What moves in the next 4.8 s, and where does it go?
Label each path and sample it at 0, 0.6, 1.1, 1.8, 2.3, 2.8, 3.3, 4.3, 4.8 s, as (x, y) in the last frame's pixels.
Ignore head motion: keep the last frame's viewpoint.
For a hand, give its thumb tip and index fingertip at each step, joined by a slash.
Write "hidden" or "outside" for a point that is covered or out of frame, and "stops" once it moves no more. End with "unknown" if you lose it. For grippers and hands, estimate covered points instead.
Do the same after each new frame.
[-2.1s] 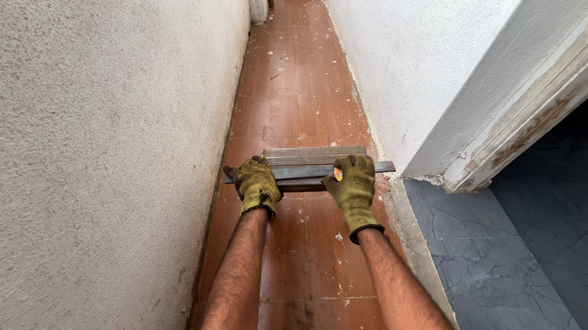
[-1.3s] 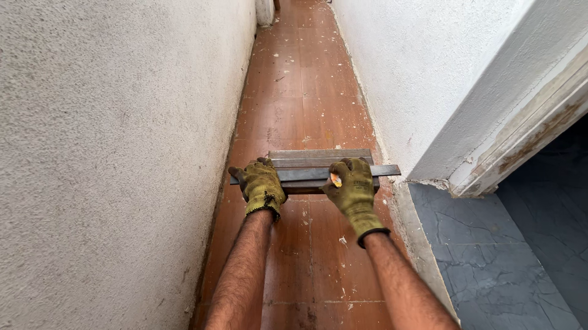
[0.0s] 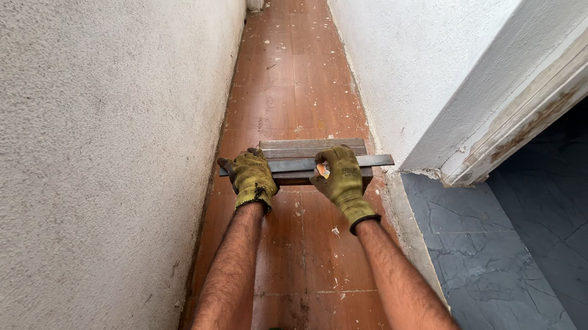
orange and yellow abrasive disc: (327, 169) (343, 160) (348, 165) (336, 173) (340, 166) (354, 161) (359, 168) (337, 167) (289, 169)
right hand: (322, 173)/(329, 157) (319, 165)/(330, 153) (328, 168)/(339, 146) (331, 177)/(336, 159) (331, 172)/(337, 158) (330, 168)/(340, 151) (340, 168)/(350, 156) (327, 173)/(335, 156) (282, 177)/(286, 156)

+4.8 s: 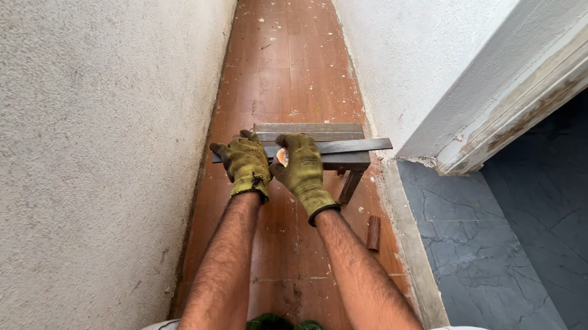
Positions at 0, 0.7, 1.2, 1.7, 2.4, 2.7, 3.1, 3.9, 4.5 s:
orange and yellow abrasive disc: (286, 157) (346, 151) (306, 148) (297, 159) (332, 159) (336, 159) (338, 153) (313, 133) (295, 141)
left hand: (270, 167)/(244, 131) (263, 168)/(244, 132) (263, 168)/(243, 131) (267, 169)/(244, 132) (262, 166)/(244, 132) (262, 167)/(243, 132) (262, 175)/(250, 146) (309, 126)/(312, 124) (295, 143)/(283, 132)
right hand: (278, 165)/(284, 143) (331, 154)/(343, 136) (298, 156)/(301, 139) (288, 163)/(291, 143) (325, 165)/(337, 141) (326, 165)/(335, 141) (330, 160)/(340, 140) (355, 110)/(352, 106) (324, 153)/(326, 134)

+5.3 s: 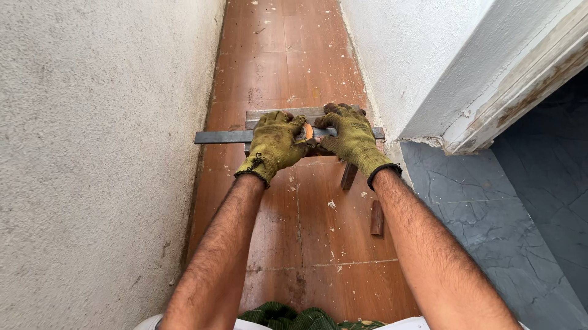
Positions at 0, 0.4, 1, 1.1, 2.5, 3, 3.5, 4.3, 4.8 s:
left hand: (316, 145)/(300, 118) (306, 131)/(290, 114) (311, 130)/(298, 114) (314, 128)/(300, 109) (309, 104)/(296, 105) (317, 118)/(305, 114) (312, 110)/(307, 105) (318, 109)/(303, 102) (327, 119)/(308, 101)
right hand: (318, 143)/(319, 124) (324, 118)/(329, 121) (331, 118)/(341, 104) (332, 118)/(342, 104) (336, 115)/(342, 103) stops

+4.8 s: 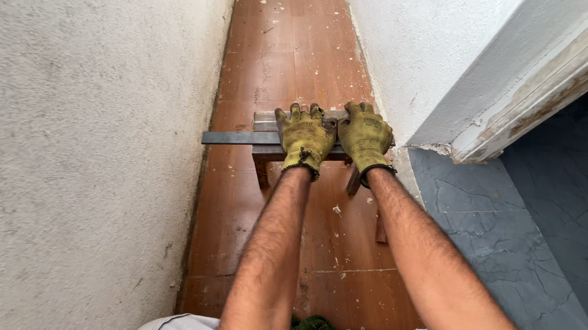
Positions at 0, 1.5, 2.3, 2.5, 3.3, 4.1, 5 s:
orange and yellow abrasive disc: hidden hidden (304, 140) (339, 140) (340, 143) (333, 142) (344, 149)
left hand: (334, 124)/(315, 106) (317, 121)/(301, 103) (286, 140)/(269, 120) (304, 150)/(290, 124) (301, 178)/(296, 122) (296, 180)/(294, 124) (289, 166)/(294, 122)
right hand: (344, 121)/(348, 106) (332, 119)/(339, 111) (301, 155)/(293, 135) (329, 151)/(323, 129) (323, 156)/(325, 137) (325, 154)/(325, 139) (319, 161)/(322, 148)

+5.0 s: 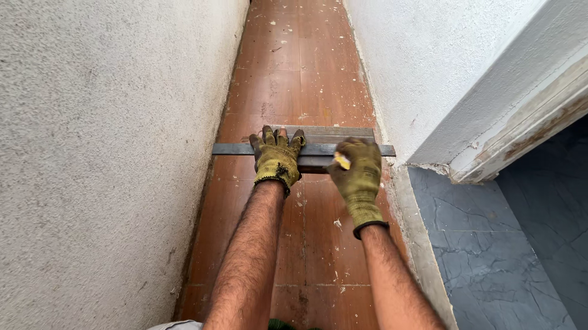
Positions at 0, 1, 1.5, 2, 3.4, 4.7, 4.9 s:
orange and yellow abrasive disc: (346, 159) (337, 162) (342, 154) (325, 152) (331, 163) (324, 157) (351, 146)
left hand: (294, 174)/(299, 133) (286, 179)/(299, 133) (286, 186)/(301, 131) (292, 181)/(298, 133) (287, 172)/(299, 132) (287, 170)/(300, 131) (292, 174)/(298, 132)
right hand: (323, 170)/(326, 158) (319, 168)/(323, 155) (324, 166)/(329, 147) (307, 165)/(314, 148) (324, 165)/(325, 153) (317, 166)/(316, 149) (338, 150)/(344, 138)

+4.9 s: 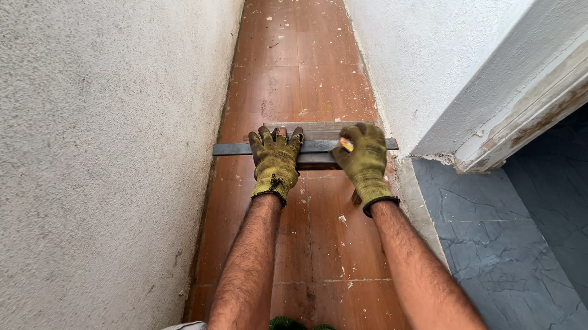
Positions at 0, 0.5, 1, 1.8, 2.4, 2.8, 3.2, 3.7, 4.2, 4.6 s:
orange and yellow abrasive disc: (351, 144) (351, 144) (349, 146) (344, 150) (337, 156) (350, 151) (333, 159) (335, 160) (321, 157) (378, 150)
right hand: (338, 148)/(344, 136) (339, 147)/(345, 129) (333, 153)/(339, 129) (331, 156)/(329, 133) (330, 166)/(331, 143) (334, 167)/(333, 145) (327, 167)/(325, 144) (329, 167)/(330, 146) (313, 164)/(313, 145) (364, 159)/(369, 138)

